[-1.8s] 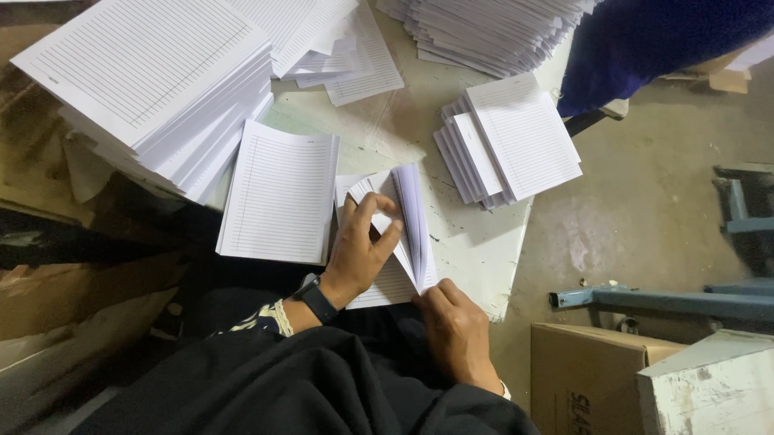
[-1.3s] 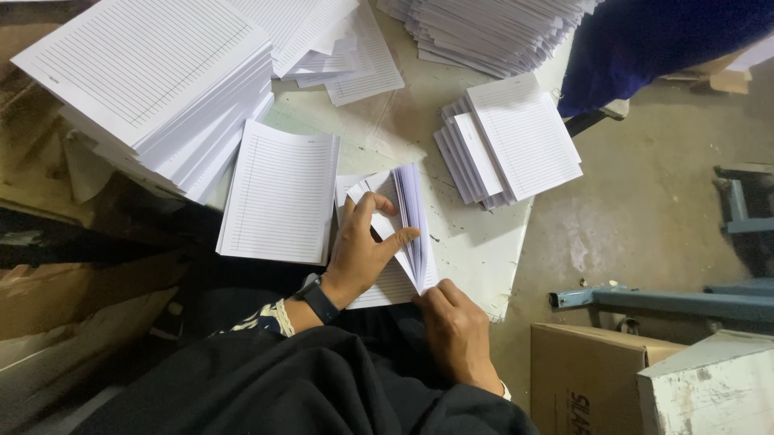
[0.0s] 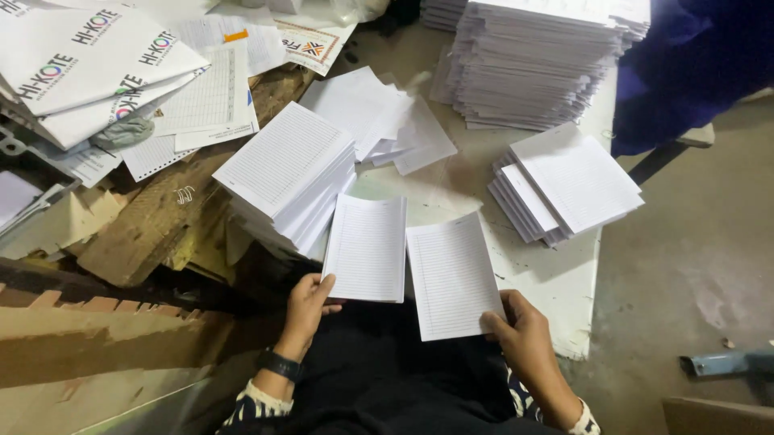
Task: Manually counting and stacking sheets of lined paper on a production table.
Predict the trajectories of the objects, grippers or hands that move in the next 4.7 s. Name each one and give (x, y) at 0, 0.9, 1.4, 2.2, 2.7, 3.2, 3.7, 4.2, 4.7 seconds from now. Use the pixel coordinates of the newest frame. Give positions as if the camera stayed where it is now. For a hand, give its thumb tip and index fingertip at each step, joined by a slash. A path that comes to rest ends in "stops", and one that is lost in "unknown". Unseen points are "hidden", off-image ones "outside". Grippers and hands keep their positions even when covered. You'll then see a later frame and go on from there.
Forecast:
thin bundle of lined sheets: (366, 248) (379, 270) (444, 276) (461, 290) (469, 273) (478, 268) (464, 267) (470, 270) (474, 272)
thick bundle of lined sheets: (453, 277) (455, 279) (457, 330) (465, 298) stops
left hand: (332, 278)/(334, 283) (353, 306)/(360, 295) (422, 312)/(421, 293) (415, 252)/(412, 237) (438, 267)/(418, 252) (426, 259)/(423, 231) (421, 258)/(428, 245) (431, 256)/(421, 247) (431, 263)/(418, 249)
right hand: (487, 314)/(484, 305) (484, 315)/(487, 307) (508, 295)/(486, 304) (502, 292)/(504, 269) (498, 282)/(512, 265) (499, 273)/(518, 262) (510, 272)/(519, 251) (498, 278)/(510, 263) (493, 280)/(512, 265)

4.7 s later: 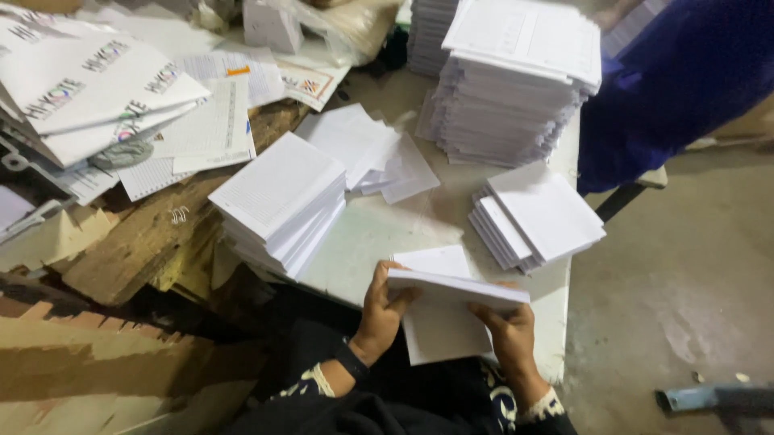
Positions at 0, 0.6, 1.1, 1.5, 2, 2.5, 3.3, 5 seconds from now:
thin bundle of lined sheets: (457, 292) (449, 291) (457, 279) (544, 222) (548, 208) (545, 211) (553, 213) (553, 213)
left hand: (417, 288)/(404, 274) (406, 295)/(393, 269) (423, 275)/(420, 269) (508, 245)/(490, 236) (524, 226)/(503, 218) (515, 228)/(487, 222) (414, 228)/(415, 204) (383, 316)/(356, 189)
right hand: (474, 306)/(492, 292) (477, 309)/(485, 295) (512, 295)/(512, 292) (594, 223)/(596, 215) (590, 207)/(596, 202) (599, 209)/(609, 204) (522, 301)/(525, 291) outside/(678, 306)

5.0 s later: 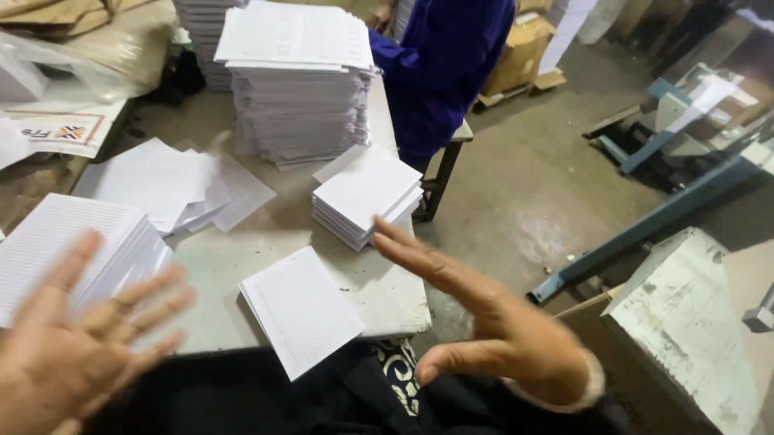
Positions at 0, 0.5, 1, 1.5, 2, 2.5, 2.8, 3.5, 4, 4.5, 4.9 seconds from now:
thick bundle of lined sheets: (302, 311) (295, 309) (303, 309) (308, 311) (324, 336) (316, 351) (306, 292) (305, 294) (287, 313) (296, 313) (301, 312)
left hand: (128, 358)/(82, 235) (257, 388)/(256, 383) (305, 370)/(304, 372) (301, 359)/(296, 361) (316, 374)/(326, 366) (274, 360)/(276, 347) (254, 310)/(246, 298) (269, 311)/(244, 295) (271, 283)/(268, 272) (298, 279)/(293, 264) (302, 287)/(290, 250)
right hand: (399, 353)/(377, 233) (330, 349)/(339, 302) (343, 332)/(347, 307) (360, 334)/(369, 323) (354, 358)/(354, 354) (344, 340)/(339, 328) (334, 297)/(339, 272) (326, 305)/(341, 276) (325, 313)/(337, 293) (333, 332)/(355, 313) (334, 329)/(354, 316)

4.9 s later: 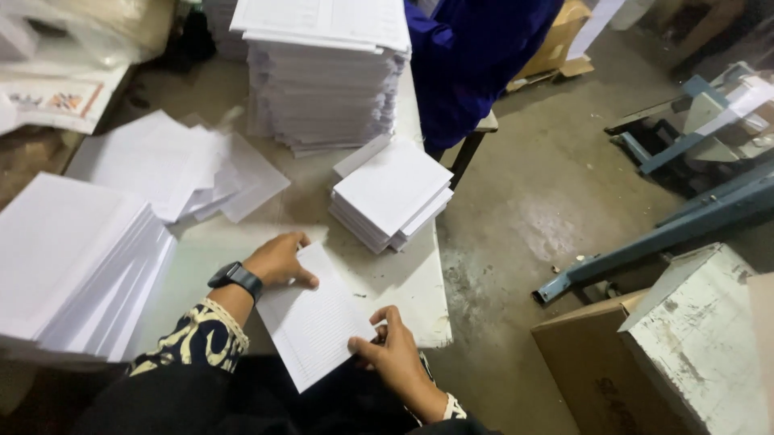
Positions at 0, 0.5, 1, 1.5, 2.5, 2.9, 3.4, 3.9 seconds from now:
left hand: (317, 289)/(305, 245) (309, 283)/(311, 260) (323, 305)/(325, 306) (308, 317)/(322, 315) (322, 325)/(326, 306) (308, 313)/(318, 295) (309, 319)/(321, 315) (321, 320)/(325, 312)
right hand: (352, 342)/(372, 327) (347, 346)/(367, 329) (349, 342)/(374, 318) (493, 283)/(523, 238) (334, 390)/(304, 370) (302, 310)/(306, 317) (321, 427)/(318, 416) (306, 426)/(300, 343)

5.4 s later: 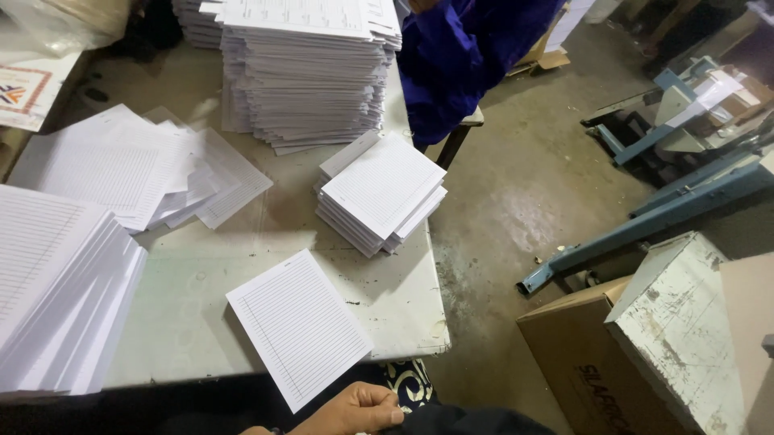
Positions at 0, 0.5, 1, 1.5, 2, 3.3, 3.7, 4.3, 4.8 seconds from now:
left hand: (409, 413)/(363, 416) (408, 418)/(367, 424) (360, 352)/(340, 365) (312, 297)/(308, 297) (308, 304)/(308, 300) (292, 308)/(293, 299) (290, 308)/(287, 305) (285, 310)/(291, 282) (287, 306)/(295, 284)

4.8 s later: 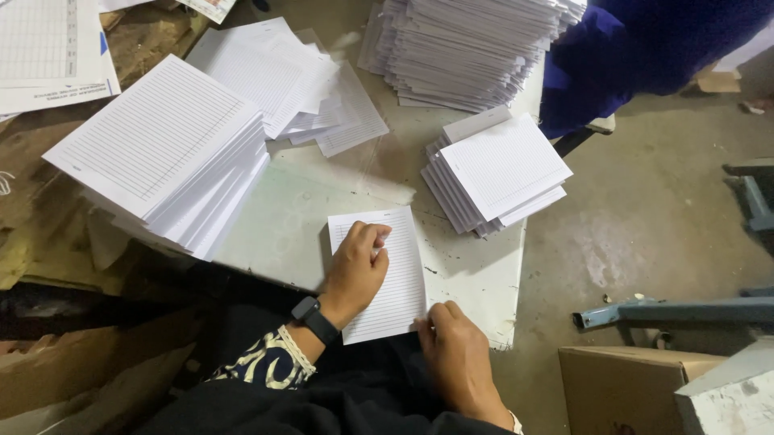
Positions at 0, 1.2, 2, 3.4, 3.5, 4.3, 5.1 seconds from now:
left hand: (376, 250)/(389, 233) (405, 270)/(371, 208) (393, 267)/(362, 200) (386, 248)/(381, 248) (397, 255)/(378, 248) (387, 257)/(360, 207) (399, 259)/(374, 248)

